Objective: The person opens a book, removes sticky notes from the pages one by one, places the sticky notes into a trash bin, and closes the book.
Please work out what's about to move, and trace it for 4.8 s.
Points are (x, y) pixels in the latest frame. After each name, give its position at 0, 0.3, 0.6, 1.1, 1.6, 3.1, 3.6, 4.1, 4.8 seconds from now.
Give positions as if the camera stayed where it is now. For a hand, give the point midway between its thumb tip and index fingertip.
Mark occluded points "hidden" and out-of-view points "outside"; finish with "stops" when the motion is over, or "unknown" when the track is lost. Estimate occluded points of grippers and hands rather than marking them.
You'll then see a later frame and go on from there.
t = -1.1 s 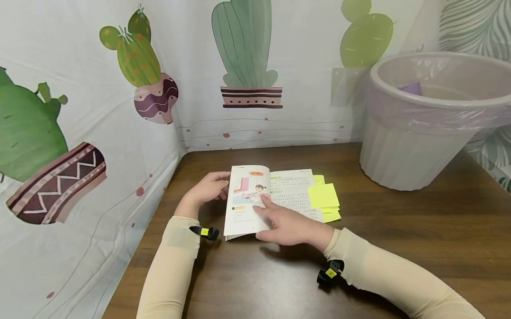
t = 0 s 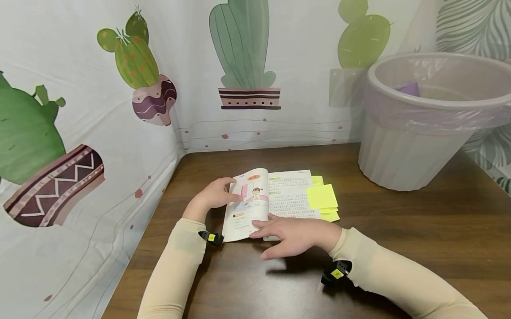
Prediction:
left hand: (234, 189) (235, 192) (237, 196) (243, 198) (245, 198) (247, 198) (253, 196) (265, 187) (288, 169)
right hand: (251, 245) (259, 234) (271, 215) (279, 203) (289, 195) (291, 199) (300, 206) (302, 218) (311, 196)

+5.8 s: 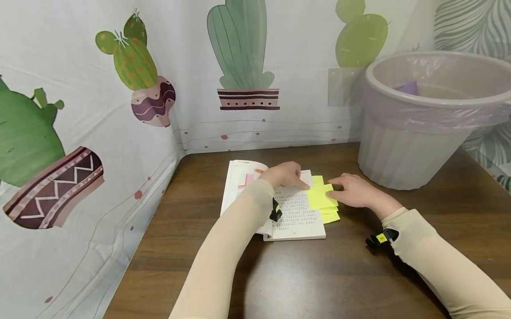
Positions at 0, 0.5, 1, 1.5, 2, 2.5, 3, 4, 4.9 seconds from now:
right hand: (321, 187) (320, 187) (318, 186) (316, 187) (316, 187) (314, 190) (313, 193) (311, 195) (319, 186)

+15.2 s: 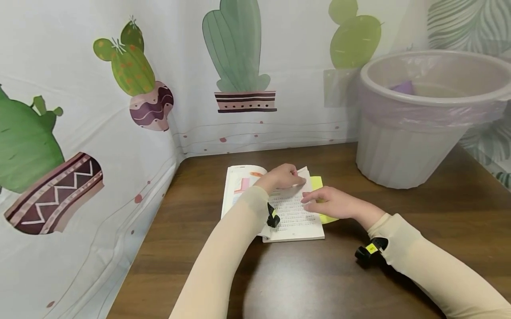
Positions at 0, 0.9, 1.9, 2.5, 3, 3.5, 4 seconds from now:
left hand: (294, 180) (281, 164) (254, 187) (250, 188) stops

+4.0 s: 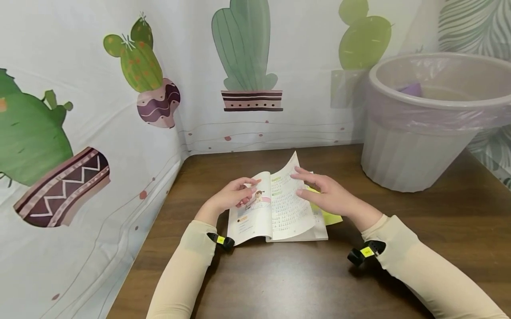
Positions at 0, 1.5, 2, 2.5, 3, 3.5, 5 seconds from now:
left hand: (253, 187) (250, 185) (247, 186) (239, 185) (233, 181) (228, 177) (246, 189)
right hand: (288, 184) (274, 164) (263, 176) (253, 190) (250, 205) (248, 221) (250, 228)

